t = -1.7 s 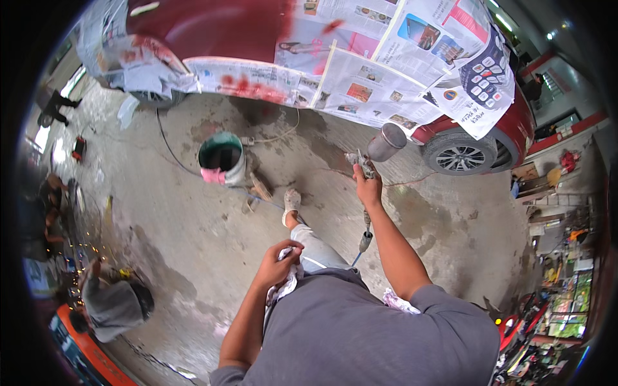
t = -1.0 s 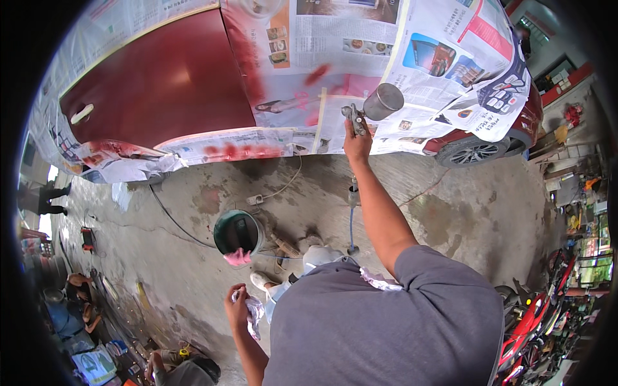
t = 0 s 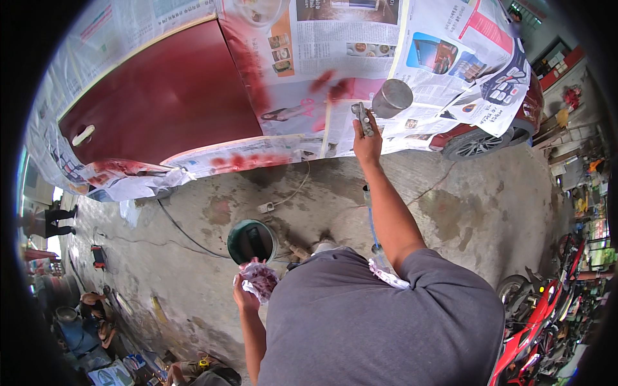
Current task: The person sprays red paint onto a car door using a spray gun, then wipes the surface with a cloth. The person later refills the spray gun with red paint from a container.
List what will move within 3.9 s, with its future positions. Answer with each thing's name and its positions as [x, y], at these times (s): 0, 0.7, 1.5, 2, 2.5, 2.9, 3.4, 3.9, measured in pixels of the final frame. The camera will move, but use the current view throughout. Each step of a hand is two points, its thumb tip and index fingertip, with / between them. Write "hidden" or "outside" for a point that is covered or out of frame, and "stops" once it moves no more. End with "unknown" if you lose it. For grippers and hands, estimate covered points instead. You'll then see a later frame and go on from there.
metal spray gun with paint cup: [378, 108] [358, 144] [223, 196] [217, 250] [193, 243] [162, 220] [148, 218] [136, 204]
paint-stained white wiping cloth: [259, 281] [256, 297] [215, 274] [216, 296] [205, 285] [84, 169] [91, 155] [89, 158]
left hand: [239, 273]/[248, 266] [241, 293]/[242, 283] [220, 283]/[217, 280] [223, 301]/[226, 290] [204, 281]/[214, 281] [87, 169]/[82, 167] [97, 153]/[90, 143] [90, 161]/[86, 152]
right hand: [355, 121]/[365, 111] [340, 159]/[343, 154] [212, 216]/[220, 215] [205, 264]/[209, 265] [185, 253]/[192, 252] [157, 228]/[164, 231] [144, 222]/[153, 222] [132, 212]/[139, 215]

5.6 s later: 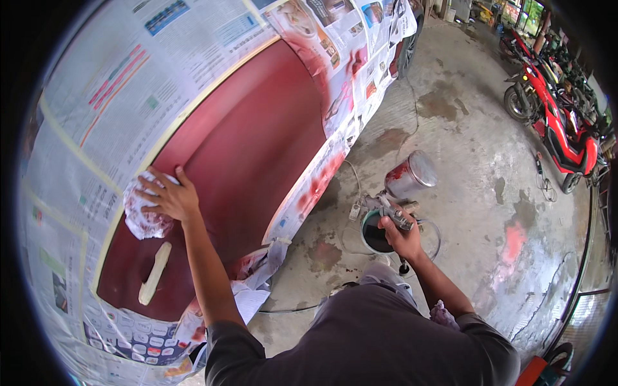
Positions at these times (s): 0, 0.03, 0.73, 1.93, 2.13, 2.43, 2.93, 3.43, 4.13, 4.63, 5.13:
metal spray gun with paint cup: [401, 191] [401, 186] [414, 171] [385, 191] [388, 192] [370, 194] [385, 179] [382, 208] [466, 230] [485, 234] [487, 226]
paint-stained white wiping cloth: [146, 207] [148, 195] [272, 104] [263, 191] [237, 236] [224, 208] [241, 153] [270, 140] [387, 243] [410, 236] [429, 231]
worn tan heat gun: [406, 207] [406, 207] [406, 207] [406, 207] [406, 207] [406, 207] [406, 207] [406, 207] [406, 207] [402, 209] [420, 204]
left hand: [178, 168]/[148, 170] [185, 158]/[155, 158] [287, 131]/[290, 109] [269, 210]/[277, 199] [244, 253]/[251, 241] [233, 229]/[240, 215] [253, 178]/[259, 156] [273, 166]/[279, 156] [399, 229]/[399, 231] [407, 221]/[402, 228] [427, 219]/[418, 224]
right hand: [383, 218]/[384, 203] [384, 214]/[385, 200] [402, 186]/[404, 175] [369, 207]/[374, 195] [374, 211]/[376, 197] [364, 219]/[360, 204] [369, 201]/[369, 190] [369, 229]/[372, 214] [447, 235]/[456, 226] [470, 237]/[475, 235] [478, 234]/[480, 230]

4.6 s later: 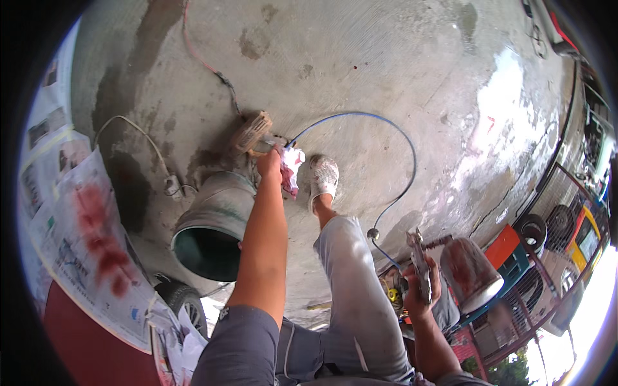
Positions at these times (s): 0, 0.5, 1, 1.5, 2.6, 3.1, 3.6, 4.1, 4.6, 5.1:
metal spray gun with paint cup: [446, 268] [459, 243] outside outside outside outside outside outside outside outside
paint-stained white wiping cloth: [291, 168] [317, 193] outside outside outside outside outside outside outside outside
worn tan heat gun: [251, 133] [271, 152] outside outside outside outside outside outside outside outside
left hand: [272, 144]/[272, 154] [304, 168]/[289, 173] outside/[289, 385] outside outside outside outside outside outside outside
right hand: [408, 274]/[423, 256] [428, 269]/[438, 243] outside/[395, 378] outside outside outside outside outside outside outside

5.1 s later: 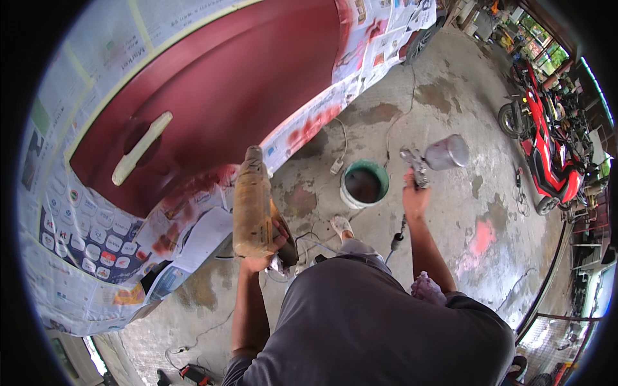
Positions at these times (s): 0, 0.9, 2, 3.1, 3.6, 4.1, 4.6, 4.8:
metal spray gun with paint cup: [432, 161] [385, 98] [326, 151] [384, 98] [378, 93] [365, 95] [335, 109] [321, 119]
paint-stained white wiping cloth: [276, 268] [316, 193] [275, 288] [323, 188] [322, 191] [313, 212] [282, 257] [270, 258]
worn tan heat gun: [253, 207] [294, 137] [239, 242] [313, 135] [311, 138] [292, 161] [231, 236] [212, 248]
left hand: [284, 240]/[277, 223] [323, 168]/[316, 154] [272, 261]/[269, 257] [335, 168]/[331, 153] [333, 173]/[328, 158] [320, 192]/[313, 179] [266, 237]/[258, 234] [250, 240]/[241, 239]
right hand: [409, 173]/[407, 175] [373, 111]/[369, 108] [314, 176]/[314, 164] [370, 110]/[368, 106] [365, 105]/[363, 101] [353, 109]/[350, 109] [326, 126]/[324, 128] [313, 141]/[311, 142]

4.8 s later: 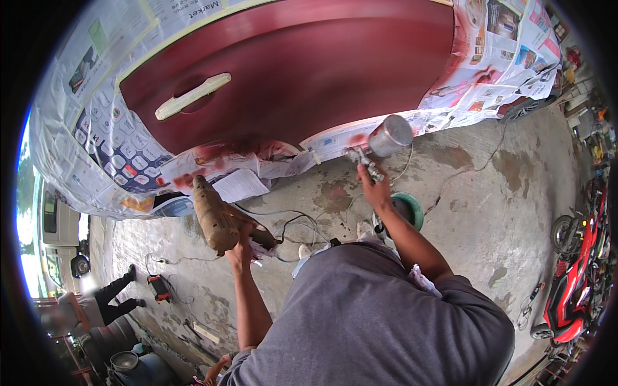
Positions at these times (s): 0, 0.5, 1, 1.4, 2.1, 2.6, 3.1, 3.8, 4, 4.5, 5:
metal spray gun with paint cup: [379, 149] [303, 168] [256, 169] [255, 170] [314, 156] [403, 130] [470, 126] [386, 138] [343, 152] [376, 131] [474, 112]
paint-stained white wiping cloth: [259, 252] [254, 272] [230, 290] [227, 289] [243, 276] [272, 259] [298, 251] [258, 278] [237, 288] [230, 284] [273, 259]
worn tan heat gun: [215, 217] [227, 225] [209, 245] [207, 244] [229, 224] [264, 202] [293, 189] [251, 218] [227, 230] [220, 224] [275, 190]
left hand: [250, 228]/[244, 221] [254, 250]/[249, 239] [235, 270]/[231, 262] [233, 270]/[229, 263] [252, 256]/[250, 248] [286, 240]/[284, 230] [312, 233]/[311, 217] [270, 262]/[268, 243] [248, 271]/[245, 253] [239, 267]/[237, 247] [288, 240]/[287, 213]
right hand: [358, 167]/[357, 164] [292, 196]/[296, 179] [245, 191]/[251, 177] [243, 194]/[251, 180] [297, 180]/[303, 166] [382, 142]/[387, 137] [452, 124]/[455, 124] [362, 155]/[369, 143] [318, 172]/[327, 158] [352, 150]/[356, 146] [452, 114]/[455, 116]

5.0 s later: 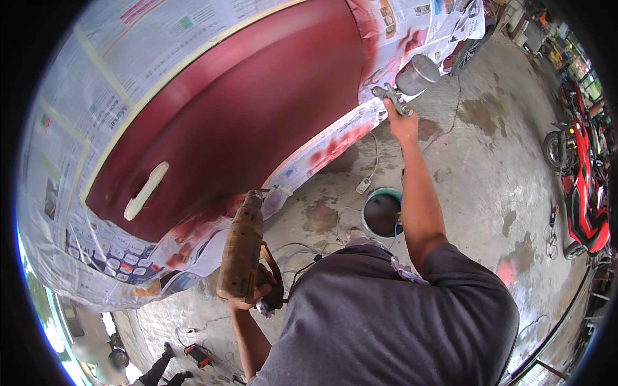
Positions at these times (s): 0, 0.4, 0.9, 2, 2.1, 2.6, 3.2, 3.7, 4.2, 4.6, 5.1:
metal spray gun with paint cup: [406, 87] [409, 78] [311, 155] [356, 107] [374, 86] [428, 47] [294, 148] [221, 218] [312, 104] [394, 41] [385, 27]
paint-stained white wiping cloth: [263, 308] [272, 302] [244, 333] [242, 322] [247, 313] [269, 291] [241, 339] [229, 354] [232, 333] [247, 299] [248, 292]
worn tan heat gun: [241, 249] [246, 245] [219, 287] [218, 270] [224, 261] [249, 236] [221, 293] [206, 315] [213, 289] [230, 247] [235, 235]
left hand: [270, 288]/[260, 265] [277, 283]/[268, 261] [249, 318]/[239, 299] [240, 311]/[231, 290] [246, 301]/[237, 280] [269, 277]/[260, 255] [248, 324]/[238, 308] [234, 341]/[222, 325] [237, 318]/[226, 301] [251, 283]/[239, 262] [248, 279]/[237, 256]
right hand: [384, 101]/[388, 100] [384, 94]/[391, 87] [295, 186]/[299, 166] [330, 134]/[339, 127] [350, 112]/[358, 107] [401, 62]/[410, 57] [283, 184]/[288, 161] [224, 248]/[224, 228] [298, 139]/[316, 131] [379, 63]/[393, 71] [367, 51]/[379, 51]

